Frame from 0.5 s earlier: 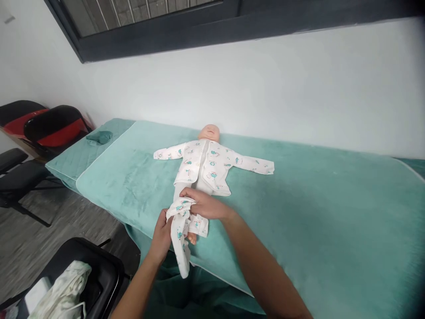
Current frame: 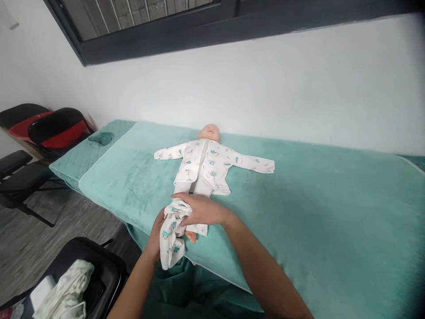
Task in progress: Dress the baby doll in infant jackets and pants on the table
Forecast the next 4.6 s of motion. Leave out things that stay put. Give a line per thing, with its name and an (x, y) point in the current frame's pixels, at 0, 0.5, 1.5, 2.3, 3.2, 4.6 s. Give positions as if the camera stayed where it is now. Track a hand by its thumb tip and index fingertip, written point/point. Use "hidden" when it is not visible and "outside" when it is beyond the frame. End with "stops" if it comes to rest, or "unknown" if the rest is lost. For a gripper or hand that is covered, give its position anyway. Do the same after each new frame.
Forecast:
white printed baby pants: (175, 229) (174, 225) (178, 202) (179, 211) (182, 204) (191, 207)
left hand: (175, 216)/(176, 212) (174, 214)/(175, 210) (173, 186)/(170, 183) (171, 196)/(170, 204) (166, 188)/(168, 195) (192, 178)/(194, 174)

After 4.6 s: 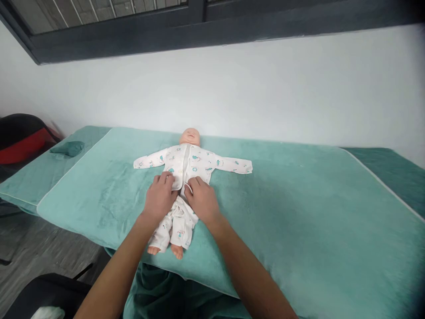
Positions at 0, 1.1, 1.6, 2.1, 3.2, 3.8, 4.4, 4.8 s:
white printed baby pants: (175, 222) (170, 220) (172, 212) (179, 200) stops
white printed baby jacket: (189, 166) (196, 155) stops
left hand: (174, 188)/(176, 183) (153, 209)/(158, 208) (155, 191)/(155, 193) (165, 165)/(163, 167) (172, 179)/(172, 174) (170, 175)/(168, 171) (165, 164)/(167, 166) (168, 162)/(168, 162)
right hand: (186, 186)/(187, 190) (194, 213)/(195, 212) (201, 195)/(202, 197) (204, 168)/(209, 172) (205, 172)/(209, 171) (206, 171)/(207, 166) (202, 168)/(204, 168) (201, 160)/(203, 161)

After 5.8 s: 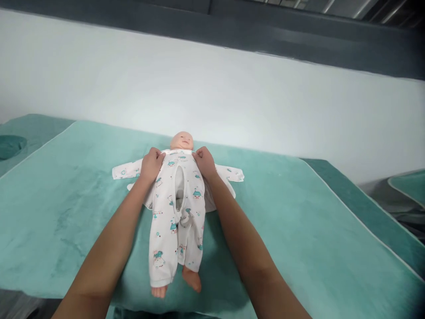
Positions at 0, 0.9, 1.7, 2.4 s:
left hand: (164, 154)/(163, 156) (157, 165)/(155, 159) (156, 170)/(161, 169) (167, 183)/(170, 175)
right hand: (194, 154)/(197, 157) (202, 174)/(200, 177) (197, 181)/(200, 179) (197, 175)/(196, 182)

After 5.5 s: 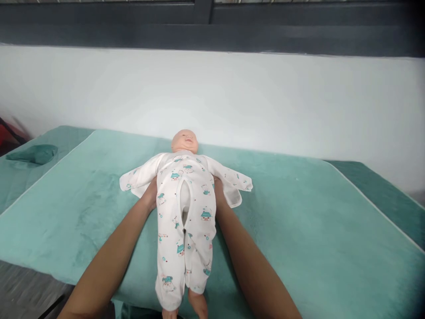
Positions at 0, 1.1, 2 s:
white printed baby pants: (185, 226) (181, 223) (182, 217)
left hand: (172, 174)/(175, 175) (161, 179)/(165, 173) (174, 156)/(171, 159)
right hand: (201, 178)/(198, 181) (211, 171)/(208, 168) (200, 157)/(203, 161)

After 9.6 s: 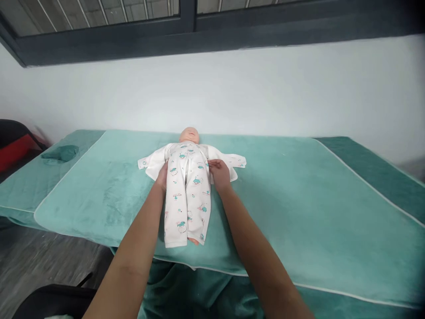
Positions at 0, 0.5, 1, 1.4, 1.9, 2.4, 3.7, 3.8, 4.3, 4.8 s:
white printed baby jacket: (216, 155) (216, 155) (216, 155) (216, 155) (216, 155) (216, 155) (218, 162) (216, 161) (207, 147) (206, 162)
right hand: (211, 168)/(211, 163) (206, 188)/(197, 184) (204, 181)/(202, 181) (204, 182)/(202, 181) (205, 187)/(205, 189) (202, 188)/(200, 182) (227, 173)/(228, 175) (222, 167)/(220, 168) (198, 167)/(198, 169) (203, 146)/(198, 153)

